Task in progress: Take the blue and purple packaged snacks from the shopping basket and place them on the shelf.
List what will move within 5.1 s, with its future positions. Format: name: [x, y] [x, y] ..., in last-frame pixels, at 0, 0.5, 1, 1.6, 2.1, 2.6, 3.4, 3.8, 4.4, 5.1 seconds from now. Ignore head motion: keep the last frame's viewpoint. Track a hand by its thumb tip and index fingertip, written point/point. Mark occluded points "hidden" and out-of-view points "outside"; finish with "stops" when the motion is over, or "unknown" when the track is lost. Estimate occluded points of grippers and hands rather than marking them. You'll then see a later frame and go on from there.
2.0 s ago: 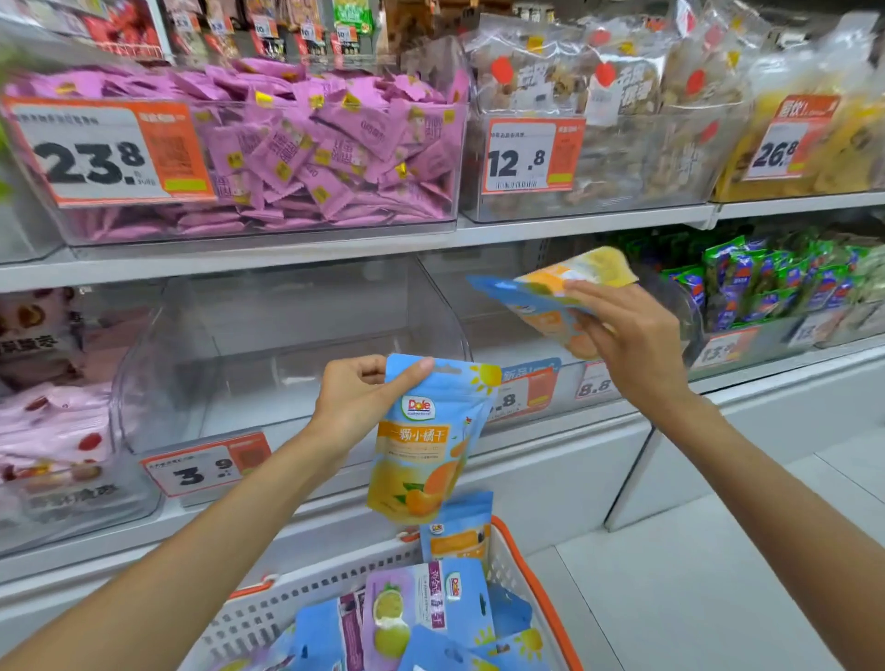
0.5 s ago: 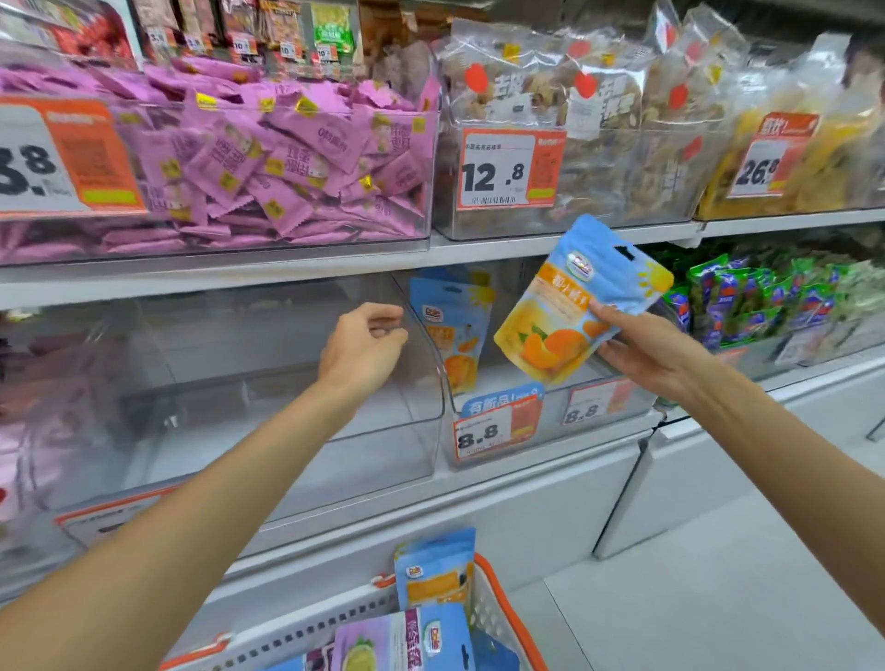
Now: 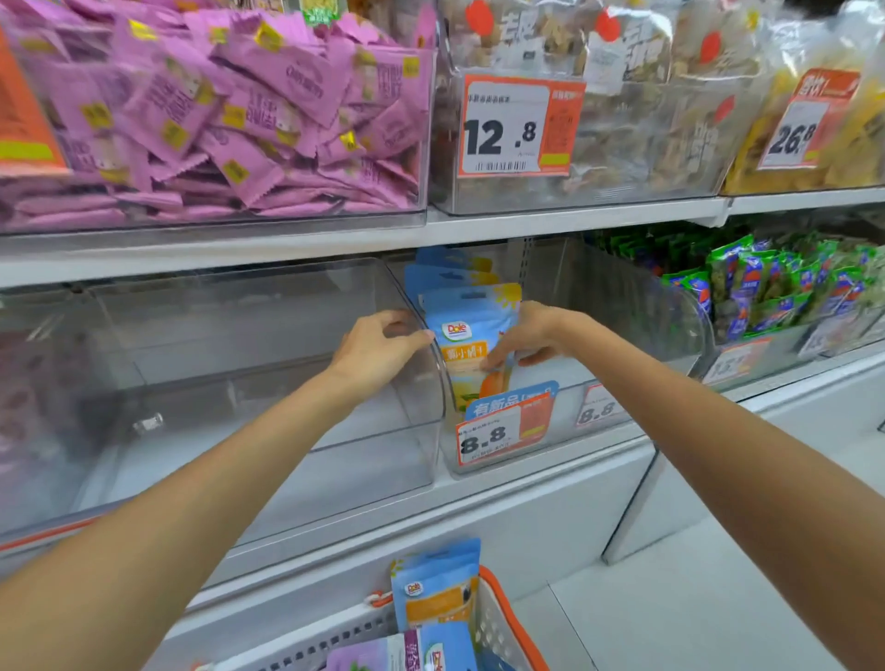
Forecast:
blue and orange Dole pouch: [473, 340] [467, 320] [474, 322] [457, 323] stops
blue and purple Dole pouch: outside outside outside outside outside outside outside [366, 630] [371, 574] [370, 654]
left hand: [437, 330]/[420, 318] [434, 325]/[414, 306] [432, 329]/[414, 311] [431, 333]/[409, 322] [336, 534]/[346, 535] outside outside outside outside outside
right hand: [477, 367]/[487, 346] [476, 331]/[483, 333] [488, 331]/[486, 343] [477, 339]/[483, 333] [424, 518]/[421, 526] outside outside outside outside [406, 647]/[402, 652]

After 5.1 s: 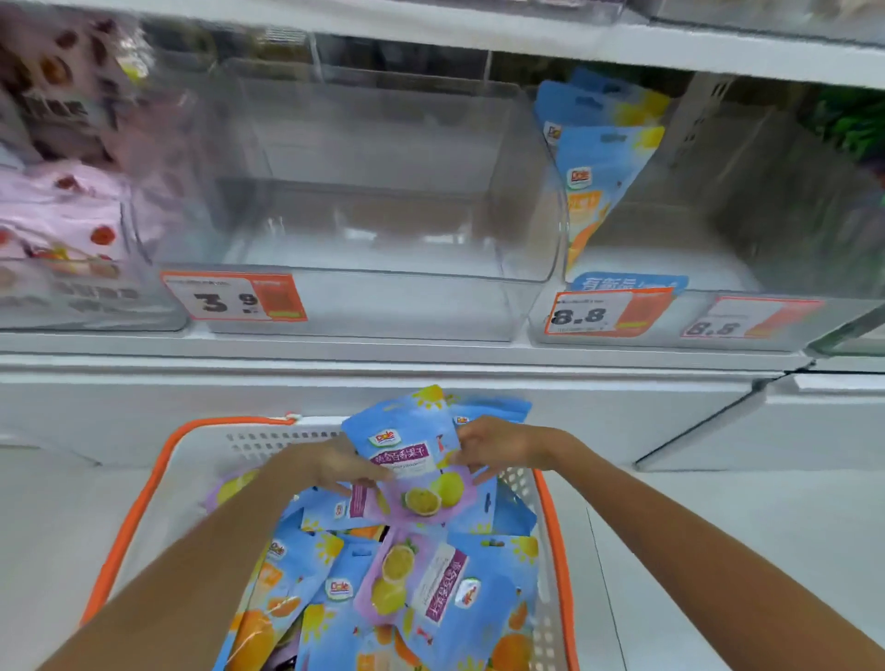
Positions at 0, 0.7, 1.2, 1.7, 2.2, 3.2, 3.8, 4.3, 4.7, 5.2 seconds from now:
blue and purple Dole pouch: [412, 457] [364, 481] [302, 515] [375, 526] [391, 448] [649, 173] [610, 220] [675, 163] [734, 112] [734, 112]
blue and purple Dole pouch: [474, 506] [474, 506] [420, 519] [432, 490] [449, 402] [737, 164] [664, 191] [619, 215] [630, 180] [599, 182]
left hand: [394, 478]/[390, 470] [346, 499]/[349, 479] [292, 525]/[289, 505] [415, 515]/[396, 490] [408, 464]/[412, 470] [680, 185]/[675, 179] [667, 197]/[659, 181] [662, 175]/[685, 160] [620, 184]/[627, 119] [605, 184]/[617, 111]
right hand: [450, 458]/[445, 460] [421, 493]/[416, 463] [448, 514]/[437, 495] [453, 470]/[448, 464] [494, 438]/[529, 342] [834, 179]/[812, 190] [741, 248]/[746, 230] [710, 234]/[705, 217] [717, 166]/[712, 150] [712, 187]/[708, 166]

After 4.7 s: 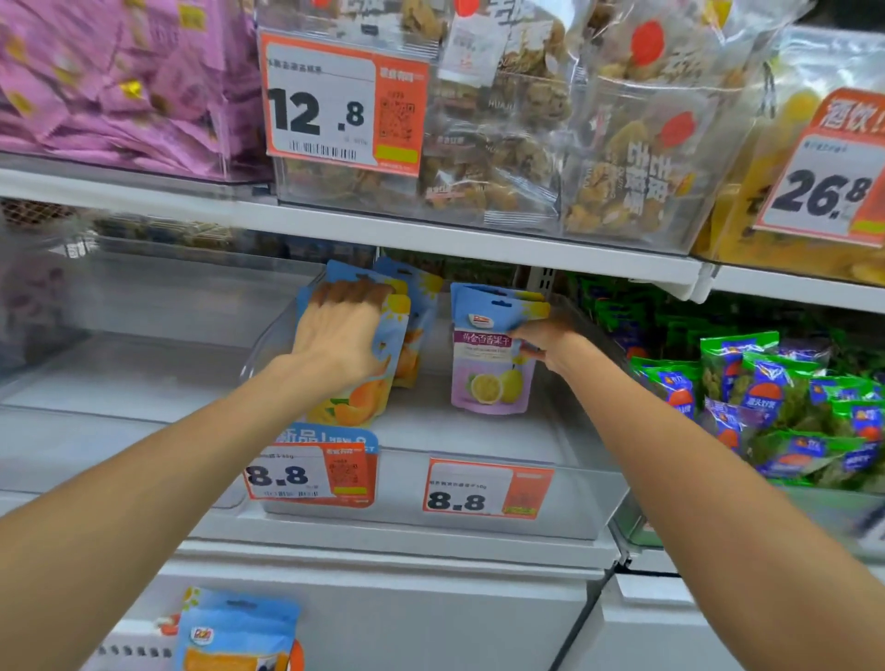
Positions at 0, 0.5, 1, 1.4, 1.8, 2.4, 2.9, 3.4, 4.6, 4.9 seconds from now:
blue and orange Dole pouch: [362, 353] [364, 353] [363, 357] [360, 348] [349, 337] stops
blue and purple Dole pouch: [494, 353] [468, 354] [495, 336] [506, 335] [512, 324] stops
left hand: [375, 341]/[380, 287] [364, 341]/[372, 280] [362, 336]/[371, 280] [350, 333]/[371, 266] [306, 349]/[319, 318] outside outside outside outside outside
right hand: [506, 335]/[511, 323] [506, 354]/[505, 336] [468, 371]/[450, 359] [493, 377]/[463, 356] [415, 385]/[409, 388] outside outside outside outside outside

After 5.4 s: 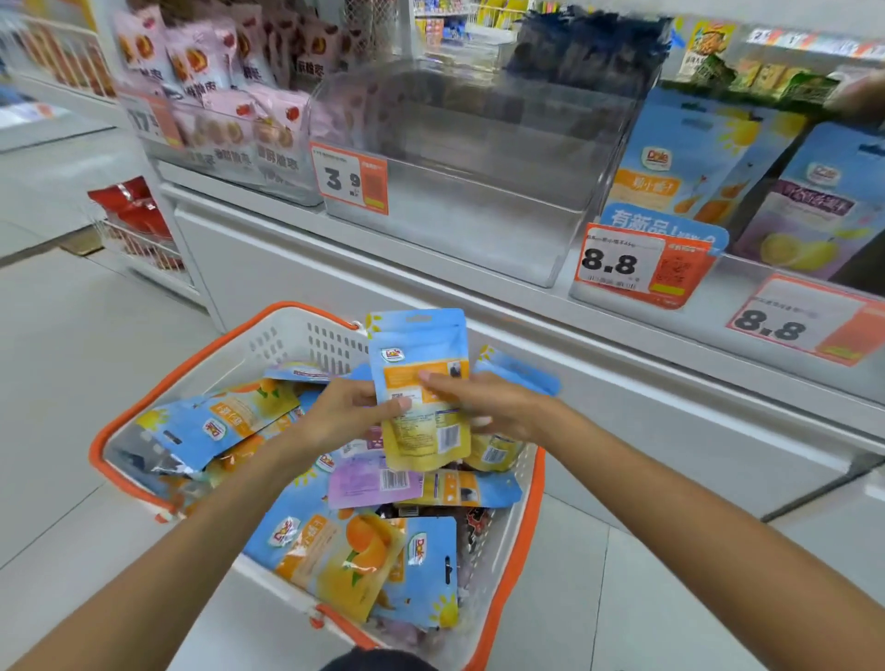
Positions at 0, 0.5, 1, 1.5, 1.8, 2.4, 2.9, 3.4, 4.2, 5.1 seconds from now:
blue and purple Dole pouch: [371, 463] [356, 439] [342, 403] [405, 313] [554, 195] [535, 174] [547, 176] [797, 176] [787, 242] [802, 219]
blue and orange Dole pouch: [420, 389] [460, 429] [415, 433] [555, 334] [852, 195] [679, 173] [672, 184] [670, 168] stops
left hand: [407, 402]/[413, 402] [427, 462]/[362, 417] [317, 424]/[317, 408] [405, 309]/[419, 312] [573, 178]/[584, 187] [569, 147]/[565, 151] [592, 144]/[596, 148] [826, 154]/[817, 150] [855, 207]/[809, 212] [650, 253]/[661, 249]
right hand: [412, 380]/[427, 382] [468, 434]/[491, 396] [424, 466]/[442, 436] [543, 372]/[523, 344] [800, 229]/[777, 222] [673, 220]/[683, 209] [672, 223]/[677, 210] outside/[881, 165] [867, 234]/[853, 226] [713, 283]/[693, 292]

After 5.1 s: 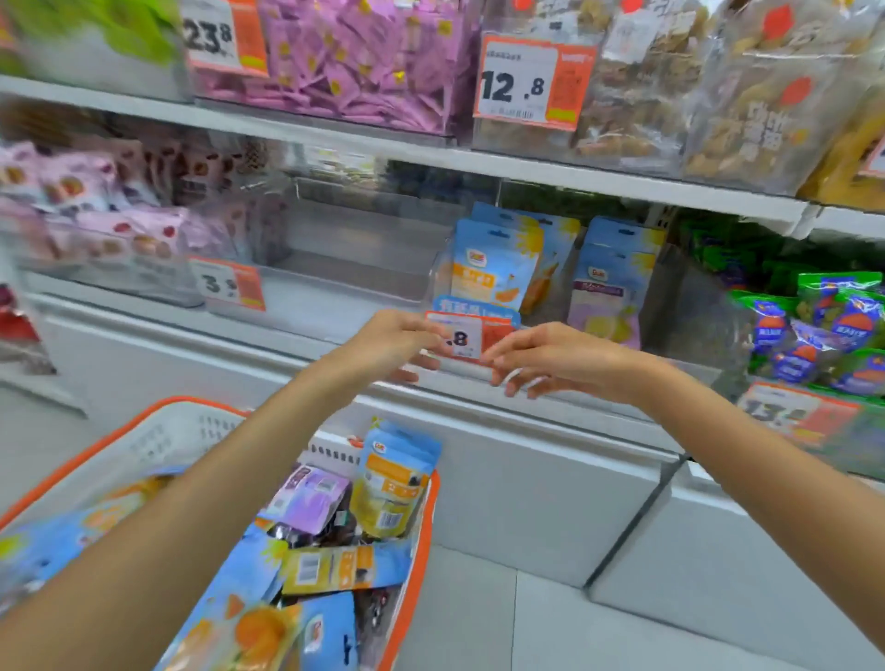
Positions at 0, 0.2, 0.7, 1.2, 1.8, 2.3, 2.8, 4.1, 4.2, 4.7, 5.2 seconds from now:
blue and purple Dole pouch: [304, 498] [304, 498] [304, 498] [281, 492] [306, 488] [499, 252] [607, 301] stops
blue and orange Dole pouch: [235, 636] [235, 636] [235, 636] [235, 636] [212, 638] hidden hidden [242, 610] [242, 610] [217, 643] [280, 563]
blue and purple Dole pouch: hidden hidden hidden hidden hidden hidden hidden hidden [157, 656] outside [193, 626]
left hand: [445, 343]/[456, 338] [335, 438]/[346, 435] [216, 598]/[219, 557] [202, 615]/[165, 590] [211, 584]/[207, 572] [444, 294]/[447, 278] [563, 307]/[559, 305] [450, 336]/[467, 338] [371, 389]/[385, 389] [160, 639]/[143, 618] [191, 626]/[154, 626]
right hand: [492, 360]/[481, 368] [404, 460]/[397, 468] [299, 545]/[296, 494] [305, 505]/[312, 502] [337, 510]/[325, 495] [494, 303]/[503, 279] [615, 321]/[632, 312] [501, 360]/[489, 354] [442, 413]/[427, 410] [241, 635]/[280, 607] [296, 568]/[310, 563]

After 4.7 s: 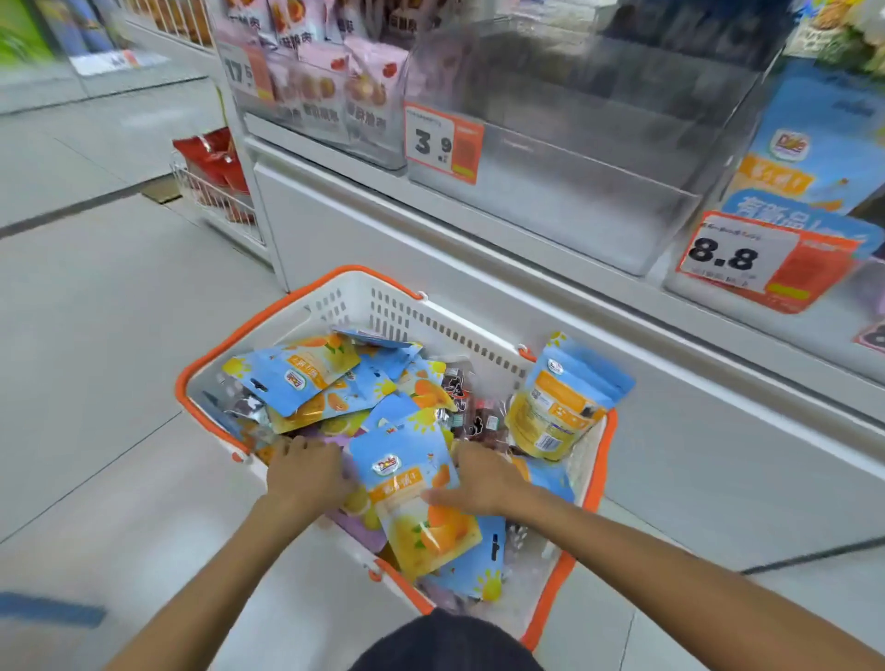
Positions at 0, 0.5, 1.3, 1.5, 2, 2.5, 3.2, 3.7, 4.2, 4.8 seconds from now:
blue and orange Dole pouch: [412, 495] [478, 448] [520, 405] [512, 410] outside outside [830, 156] outside stops
blue and purple Dole pouch: [357, 498] [385, 470] [381, 409] [379, 397] [683, 213] [808, 151] [743, 159] outside outside outside
left hand: [356, 469]/[340, 446] [378, 467]/[349, 456] [377, 399]/[380, 394] [375, 385]/[378, 378] [601, 230]/[606, 224] [669, 166]/[671, 163] [646, 179]/[643, 179] outside outside outside
right hand: [422, 492]/[455, 481] [477, 453]/[489, 453] [513, 400]/[518, 395] [511, 414]/[513, 405] [846, 237]/[851, 218] outside [778, 221]/[780, 224] outside outside outside

